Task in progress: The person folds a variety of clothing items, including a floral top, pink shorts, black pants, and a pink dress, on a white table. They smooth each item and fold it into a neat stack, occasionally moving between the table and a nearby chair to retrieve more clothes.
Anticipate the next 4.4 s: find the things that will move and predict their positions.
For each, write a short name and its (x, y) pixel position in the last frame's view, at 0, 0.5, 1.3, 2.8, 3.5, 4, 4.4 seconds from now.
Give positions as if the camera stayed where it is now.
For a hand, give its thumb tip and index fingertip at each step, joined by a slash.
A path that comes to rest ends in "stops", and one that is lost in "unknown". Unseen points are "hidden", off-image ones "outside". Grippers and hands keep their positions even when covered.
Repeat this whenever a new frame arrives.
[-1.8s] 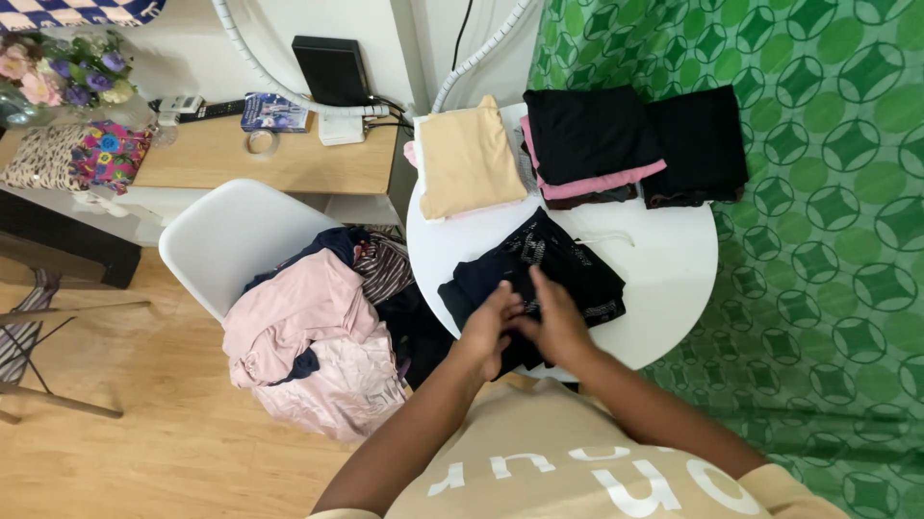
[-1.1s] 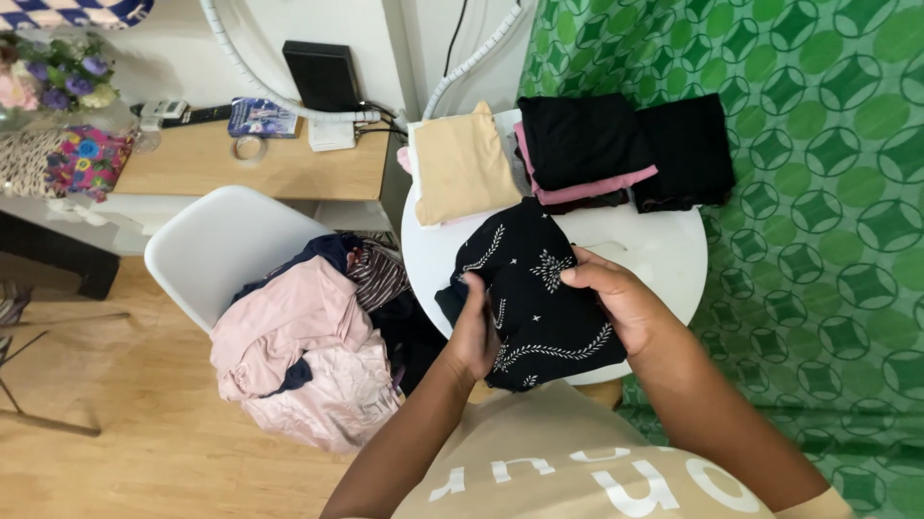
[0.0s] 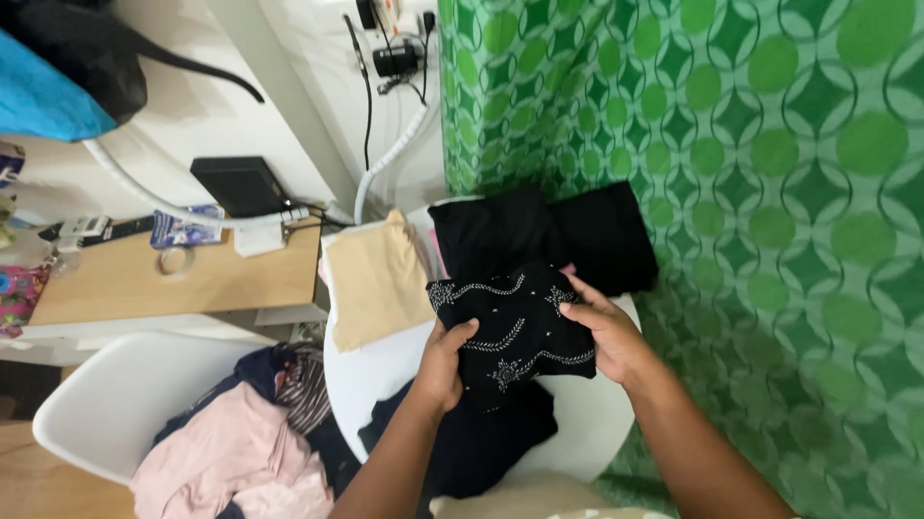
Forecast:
black top with white floral pattern: (513, 329) (510, 251) (503, 255) stops
folded navy garment: (469, 440) (469, 440) (469, 440) (448, 412) (431, 412) (456, 429) (483, 408)
left hand: (474, 322)/(474, 297) (489, 239)/(453, 213) (508, 249)/(493, 224) (502, 496)/(475, 421) (476, 436)/(469, 403) (414, 412)/(425, 396) (413, 410)/(446, 395)
right hand: (564, 308)/(555, 277) (558, 232)/(559, 208) (511, 243)/(509, 223) (508, 442)/(514, 435) (478, 437)/(475, 416) (460, 437)/(453, 409) (526, 384)/(515, 347)

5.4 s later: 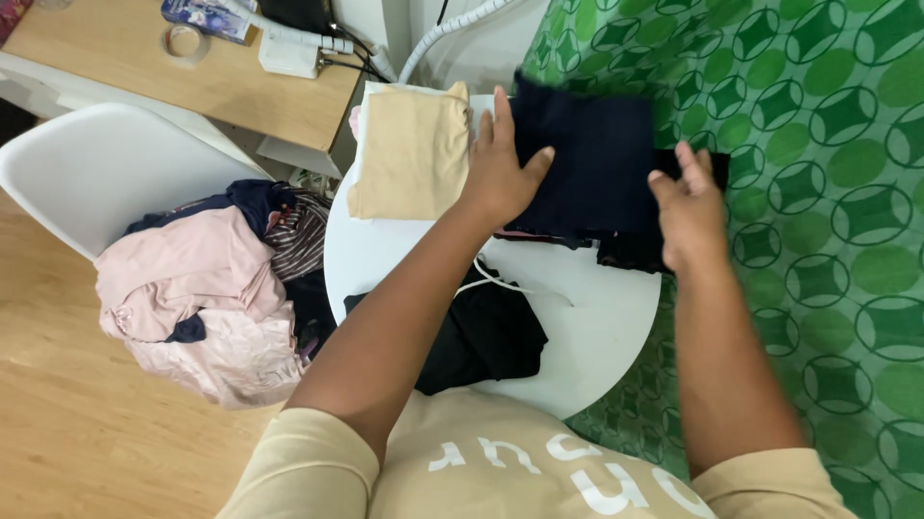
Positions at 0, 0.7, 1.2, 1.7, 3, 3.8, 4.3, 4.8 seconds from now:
black shorts with white drawstring: (474, 334) (474, 334) (458, 337) (467, 345) (623, 333) (723, 246) (683, 151) (616, 171)
left hand: (548, 154)/(491, 91) (465, 315)/(428, 268) (417, 357)/(402, 317) (420, 362)/(400, 351) (412, 273)/(422, 284) (553, 228)/(619, 270) (596, 125)/(611, 128) (573, 137)/(523, 95)
right hand: (656, 178)/(678, 144) (544, 323)/(543, 300) (522, 367)/(532, 337) (418, 409)/(440, 346) (695, 395)/(672, 339) (836, 287)/(806, 240) (812, 176)/(781, 155) (714, 171)/(730, 136)

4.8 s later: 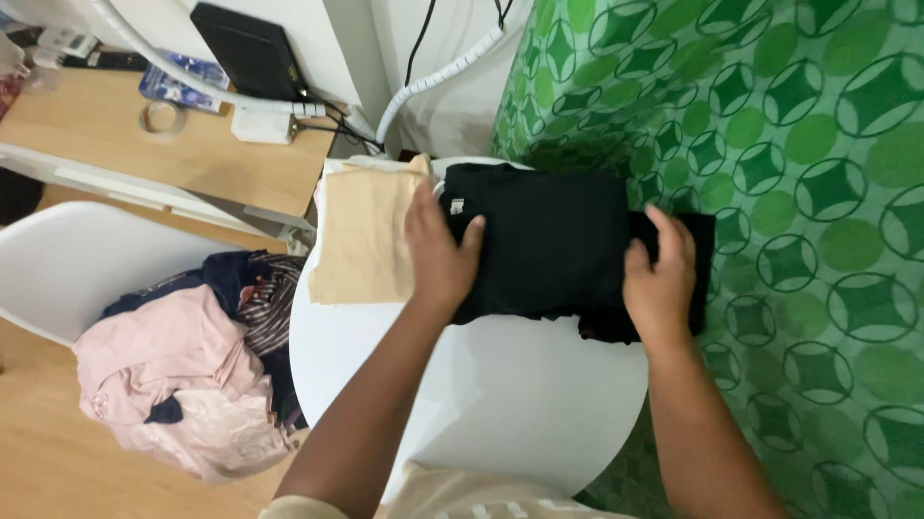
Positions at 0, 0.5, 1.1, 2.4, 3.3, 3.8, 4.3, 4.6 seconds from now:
black shorts with white drawstring: (540, 242) (518, 233) stops
left hand: (479, 218)/(423, 179) (514, 217)/(499, 182) (504, 265)/(485, 213) outside/(209, 499) outside outside outside outside
right hand: (637, 244)/(650, 209) (532, 220)/(537, 193) (531, 260)/(553, 215) outside/(274, 490) outside outside outside outside

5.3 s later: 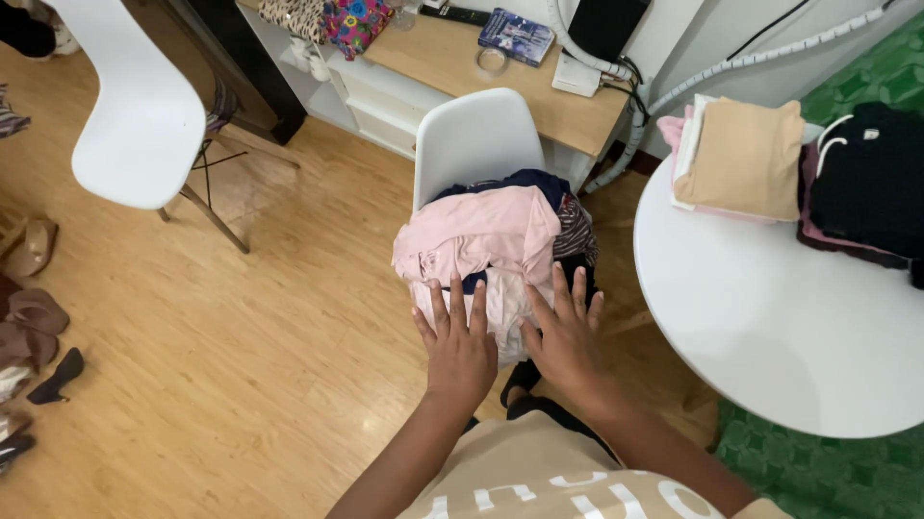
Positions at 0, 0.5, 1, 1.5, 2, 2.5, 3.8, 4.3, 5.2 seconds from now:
light pink shirt: (479, 235) (479, 235) (475, 238) (447, 229) (507, 288) (592, 354) outside outside outside
left hand: (487, 334)/(477, 281) (490, 282)/(486, 237) (490, 258)/(482, 222) (499, 257)/(506, 219) (475, 275)/(483, 246) (588, 377)/(604, 301) outside outside outside
right hand: (520, 325)/(526, 284) (529, 273)/(538, 242) (539, 247)/(548, 225) (513, 242)/(503, 236) (545, 262)/(533, 256) (633, 315)/(630, 311) outside outside outside

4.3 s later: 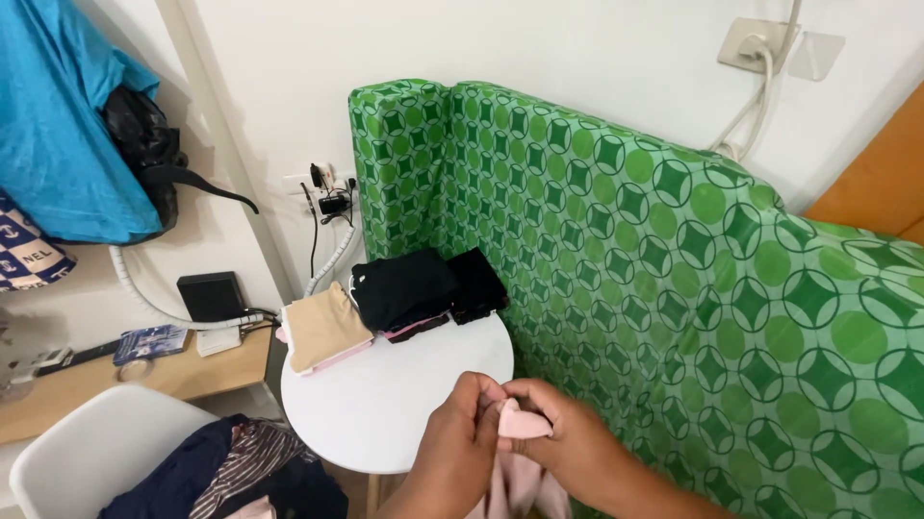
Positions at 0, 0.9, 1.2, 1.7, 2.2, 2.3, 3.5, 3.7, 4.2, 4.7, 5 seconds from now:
light pink shirt: (520, 461) (471, 446) (469, 416) (449, 464) (418, 395) (416, 384) (408, 405) (408, 405) (408, 405) (408, 405) (403, 413)
left hand: (499, 404)/(495, 399) (358, 463)/(362, 442) (272, 491)/(278, 463) outside (310, 385)/(257, 374) (346, 398)/(305, 376) (359, 375)/(350, 360) (353, 375)/(347, 362) (377, 412)/(367, 393) (375, 446)/(376, 437) (391, 470)/(388, 461)
right hand: (496, 442)/(494, 391) (571, 306)/(559, 301) (592, 293)/(580, 292) (580, 373)/(588, 393) (516, 331)/(540, 317) (482, 353)/(507, 334) (426, 360)/(435, 340) (424, 360)/(433, 339) (452, 392)/(454, 373) (445, 414)/(435, 403) (433, 461)/(424, 451)

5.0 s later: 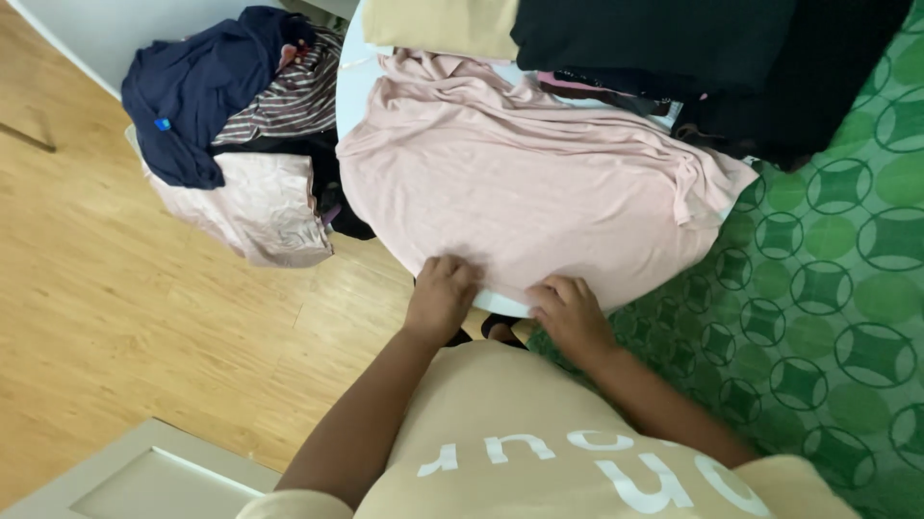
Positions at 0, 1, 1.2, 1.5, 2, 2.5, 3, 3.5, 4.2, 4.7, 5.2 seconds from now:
light pink shirt: (531, 190) (542, 189) (533, 191) (546, 189) (534, 181) (533, 186) (531, 183) (521, 177) (506, 167) (523, 170) (526, 168)
left hand: (478, 291)/(478, 276) (429, 270)/(436, 253) (416, 258)/(422, 246) (383, 245)/(391, 236) (343, 224)/(354, 210) (344, 217)/(354, 198) (378, 194)/(376, 166) (592, 314)/(598, 266) (599, 253)/(604, 211) (602, 231)/(614, 229) (599, 242)/(596, 229)
right hand: (534, 310)/(530, 292) (587, 300)/(578, 291) (587, 301)/(579, 293) (629, 316)/(625, 302) (645, 304)/(639, 290) (644, 312)/(650, 284) (619, 286)/(631, 250) (619, 255)/(621, 248) (605, 253)/(609, 237) (635, 240)/(633, 231) (639, 234)/(637, 226)

